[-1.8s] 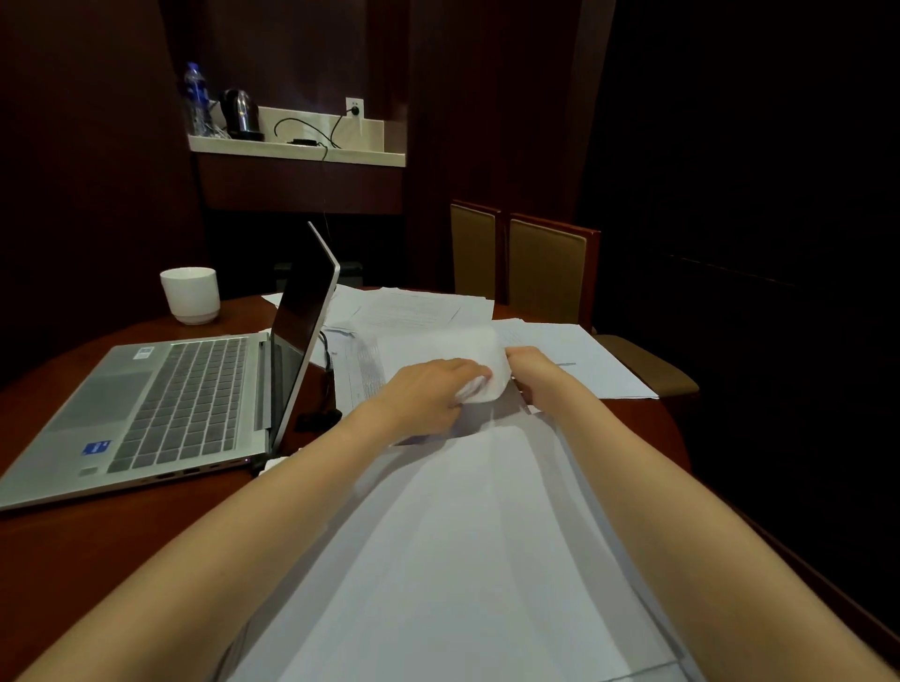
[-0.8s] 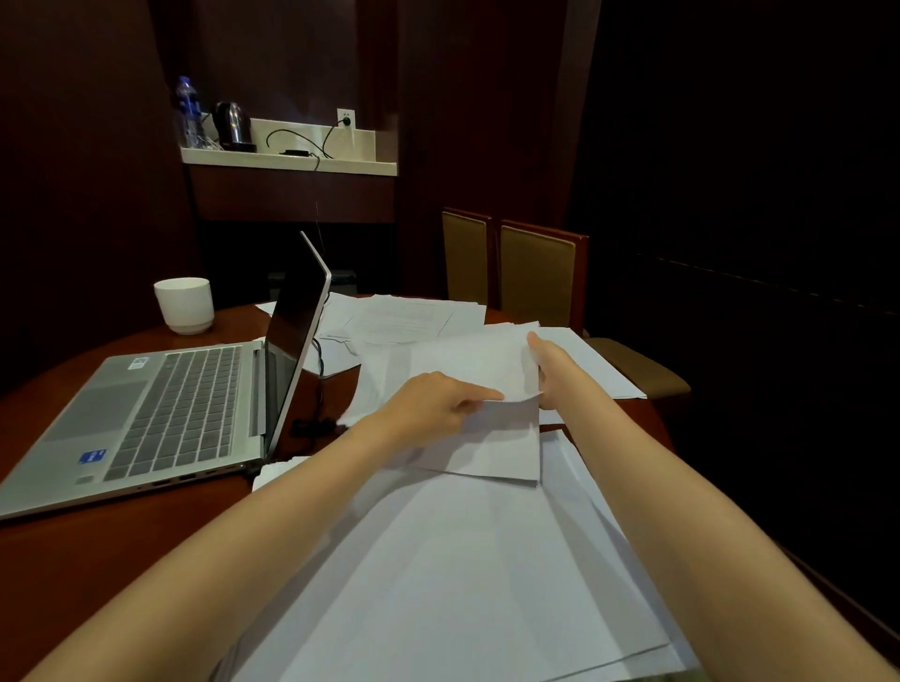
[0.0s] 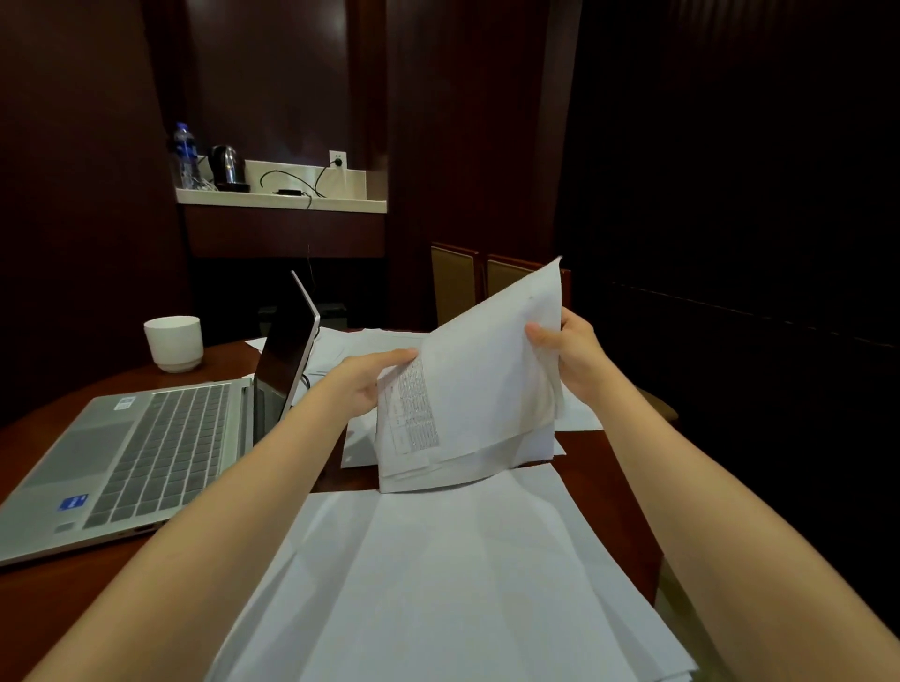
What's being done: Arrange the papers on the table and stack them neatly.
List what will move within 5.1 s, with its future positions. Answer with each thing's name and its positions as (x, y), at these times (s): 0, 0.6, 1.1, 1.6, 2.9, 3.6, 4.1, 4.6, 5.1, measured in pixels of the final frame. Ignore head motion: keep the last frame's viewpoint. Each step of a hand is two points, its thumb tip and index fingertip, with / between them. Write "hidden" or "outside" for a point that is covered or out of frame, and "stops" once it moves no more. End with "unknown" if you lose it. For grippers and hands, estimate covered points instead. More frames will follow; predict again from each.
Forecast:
sheets with printed table: (474, 387) (480, 294) (473, 330) (441, 299) (481, 445) (433, 544) (431, 549) (415, 570) (406, 550)
thick white paper stack: (450, 591) (450, 591) (450, 591) (450, 591) (450, 591) (450, 591) (439, 618) (426, 662) (422, 671)
left hand: (419, 358)/(413, 363) (431, 309)/(412, 279) (416, 304)/(377, 272) (393, 300)/(382, 296) (403, 437)/(364, 391) (283, 520)/(269, 454) (294, 543)/(263, 492) (276, 590)/(278, 568) (269, 563)/(253, 514)
right hand: (516, 322)/(516, 312) (547, 312)/(557, 298) (528, 321)/(546, 306) (525, 354)/(542, 343) (583, 442)/(592, 444) (529, 512)/(557, 480) (550, 533)/(557, 518) (525, 542)/(537, 501) (528, 515)/(533, 468)

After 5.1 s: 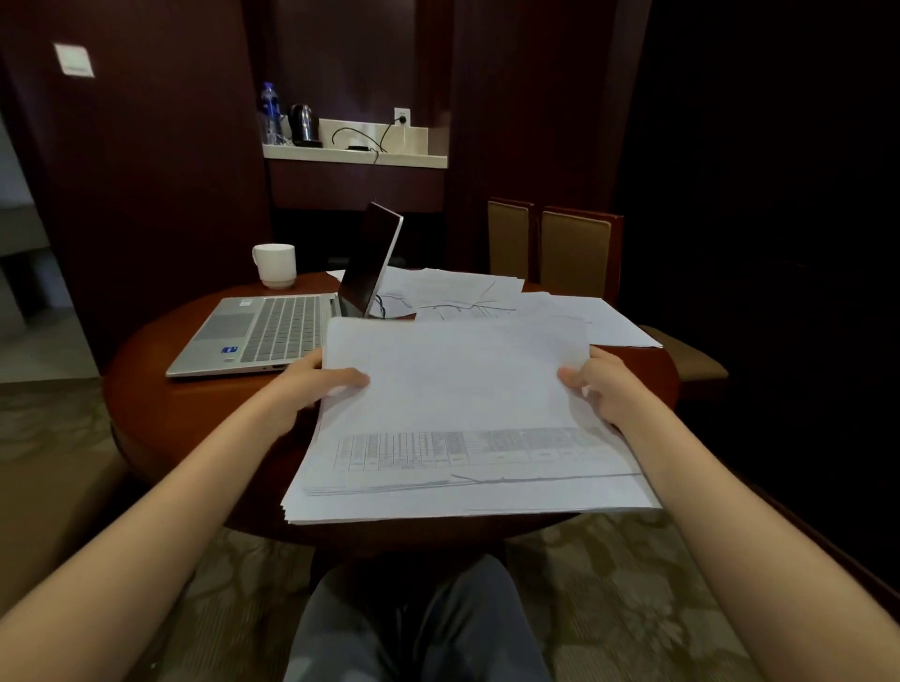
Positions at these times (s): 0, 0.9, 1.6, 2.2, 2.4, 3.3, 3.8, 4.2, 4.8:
sheets with printed table: (461, 402) (457, 316) (451, 328) (450, 326) (455, 372) (472, 425) (469, 445) stops
thick white paper stack: (468, 496) (457, 327) (450, 333) (450, 335) (454, 384) (472, 443) (470, 462) stops
left hand: (370, 378)/(356, 354) (365, 286)/(342, 267) (369, 279)/(347, 257) (363, 276)/(355, 270) (373, 319)/(364, 324) (391, 369)/(332, 354) (453, 324)/(438, 322) (459, 315)/(450, 316) (429, 327)/(423, 318)
right hand: (559, 381)/(567, 354) (552, 310)/(561, 300) (533, 303)/(544, 291) (534, 315)/(540, 309) (520, 342)/(545, 347) (547, 393)/(571, 362) (528, 338)/(528, 331) (505, 334)/(502, 325) (454, 328)/(461, 310)

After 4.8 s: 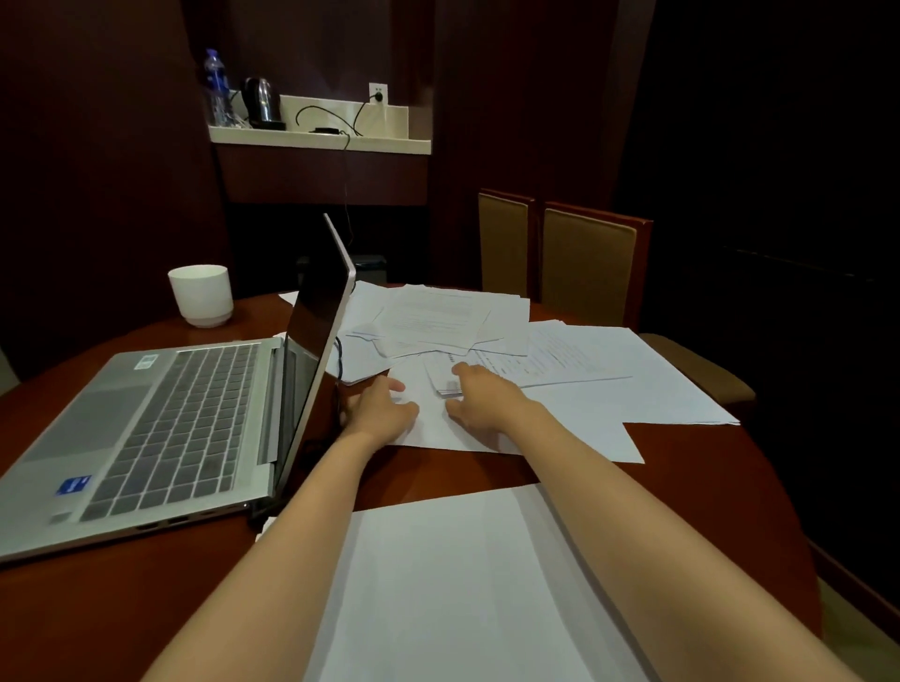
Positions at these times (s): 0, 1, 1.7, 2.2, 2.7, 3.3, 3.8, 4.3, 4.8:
document with red stamp: (527, 382) (531, 396) (531, 409) (489, 386) (498, 313) (499, 334) (497, 325) (518, 315) (561, 356)
left hand: (410, 404)/(402, 383) (408, 412)/(418, 407) (416, 394)/(435, 393) (410, 386)/(412, 355) (388, 326)/(377, 303) (403, 314)/(382, 305) (385, 320)/(380, 302) (403, 305)/(395, 280) (498, 306)/(536, 227)
right hand: (447, 400)/(456, 367) (449, 405)/(465, 379) (460, 378)/(461, 377) (488, 354)/(498, 343) (594, 327)/(609, 329) (625, 323)/(613, 329) (619, 321)/(606, 336) (637, 310)/(637, 294) (701, 345)/(704, 323)

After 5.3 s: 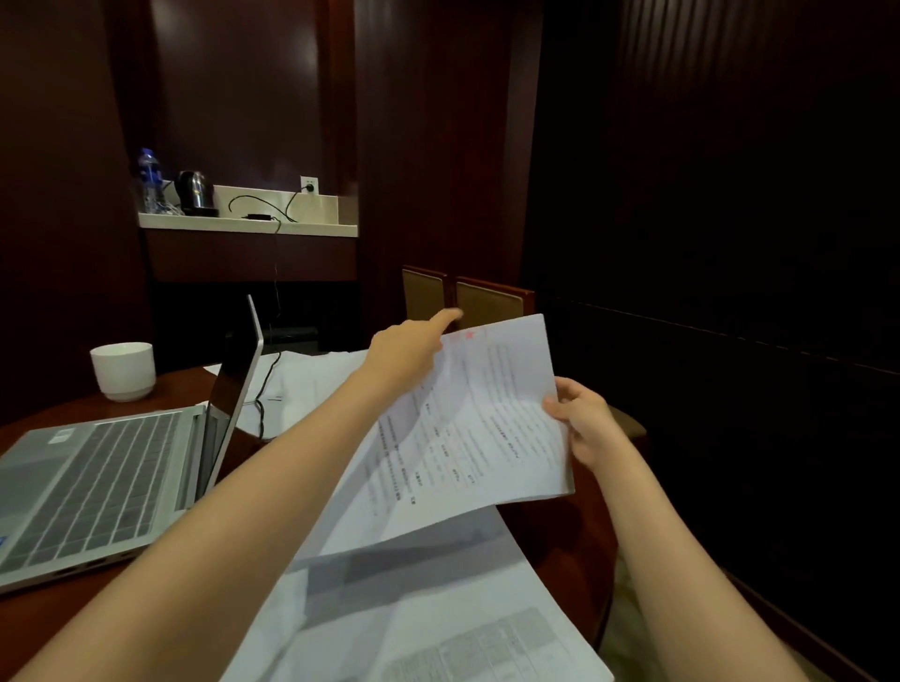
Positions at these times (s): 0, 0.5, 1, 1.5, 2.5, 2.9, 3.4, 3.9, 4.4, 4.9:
document with red stamp: (443, 429) (411, 554) (381, 633) (405, 612) stops
blank white sheets: (506, 420) (506, 420) (506, 420) (502, 417) (507, 414) (469, 399) (441, 406) (429, 411) (437, 380) (430, 436)
left hand: (429, 338)/(454, 303) (437, 432)/(451, 429) (377, 517)/(396, 505) (407, 482)/(409, 466) (439, 433)/(411, 439) (480, 411)/(456, 396) (349, 392)/(363, 377) (324, 368)/(316, 374) (348, 370)/(306, 333) (410, 372)/(406, 329)
right hand: (541, 403)/(535, 383) (506, 423)/(501, 404) (474, 487)/(466, 482) (466, 453)/(485, 437) (502, 427)/(500, 428) (464, 376)/(459, 383) (473, 405)/(502, 381) (518, 389)/(522, 386) (534, 378)/(542, 393) (512, 425)/(515, 425)

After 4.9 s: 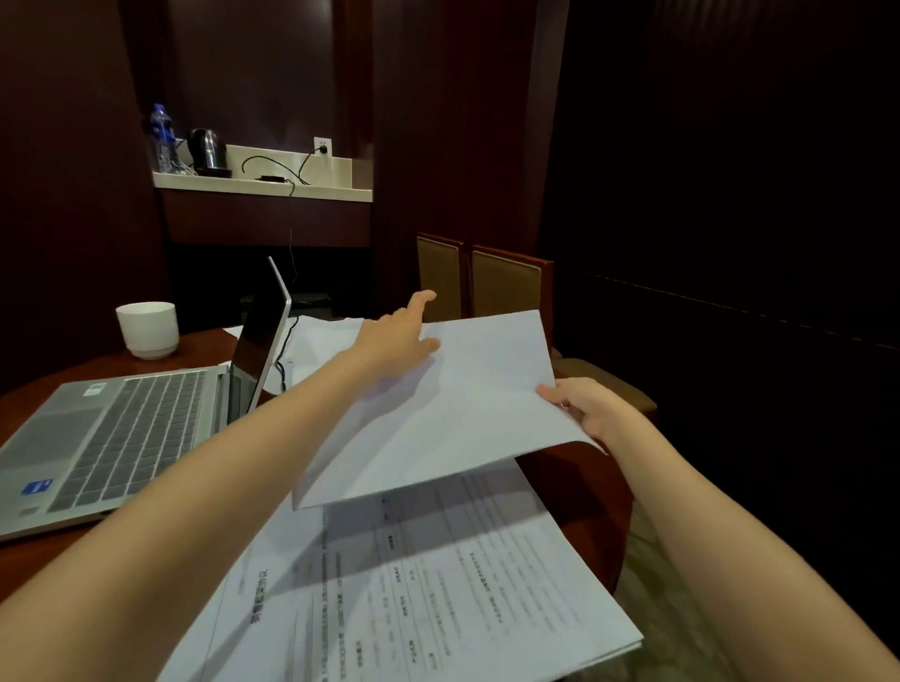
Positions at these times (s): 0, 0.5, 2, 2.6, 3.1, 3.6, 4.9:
blank white sheets: (450, 401) (427, 531) (425, 551) stops
sheets with printed text: (370, 339) (370, 339) (370, 339) (372, 328) (359, 327) (379, 340) (424, 362)
loose white sheets: hidden hidden (296, 355) (307, 359) (311, 366) (328, 377) (350, 422)
left hand: (433, 337)/(429, 294) (409, 417)/(431, 428) (366, 392)/(332, 381) (370, 399)/(360, 378) (372, 405)/(350, 386) (390, 426)/(371, 404) (366, 382)/(354, 399)
right hand: (531, 393)/(533, 394) (508, 413)/(500, 414) (415, 424)/(415, 402) (391, 400)/(388, 377) (375, 383)/(384, 371) (395, 401)/(408, 385) (481, 395)/(499, 381)

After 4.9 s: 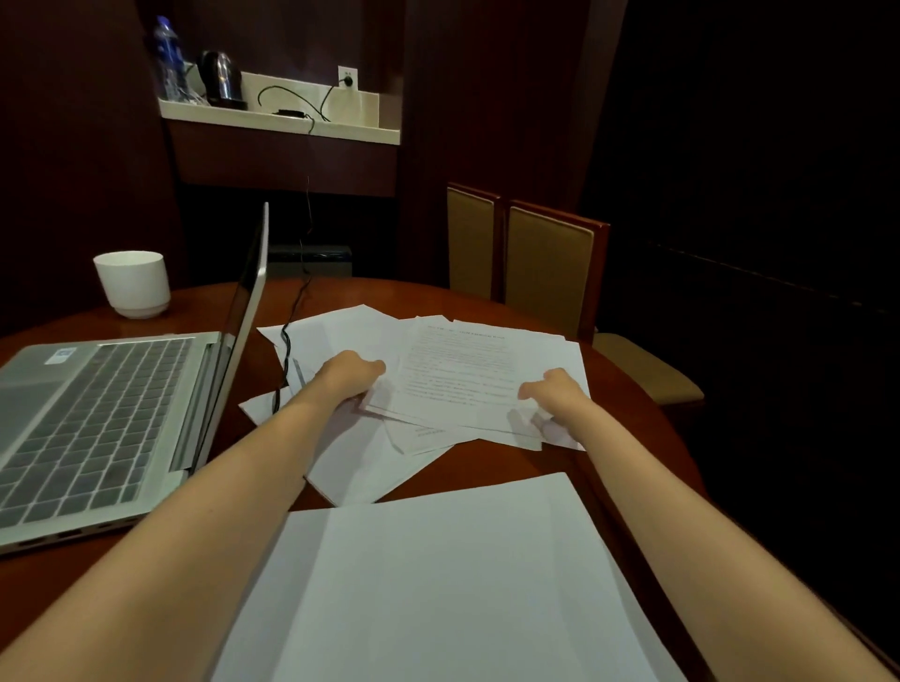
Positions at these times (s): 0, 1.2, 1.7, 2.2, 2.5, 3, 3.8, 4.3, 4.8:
sheets with printed text: (457, 374) hidden (508, 395) (489, 402) (484, 404) (493, 288) (506, 308) (494, 293) (483, 251)
loose white sheets: (359, 415) (369, 396) (358, 402) (349, 421) stops
left hand: (380, 368)/(365, 386) (372, 384)/(376, 383) (371, 427)/(389, 415) (375, 426)/(383, 422) (398, 419)/(407, 430) (427, 307)/(426, 284) (447, 242)/(414, 234) (418, 241)/(418, 232) (403, 260)/(399, 255)

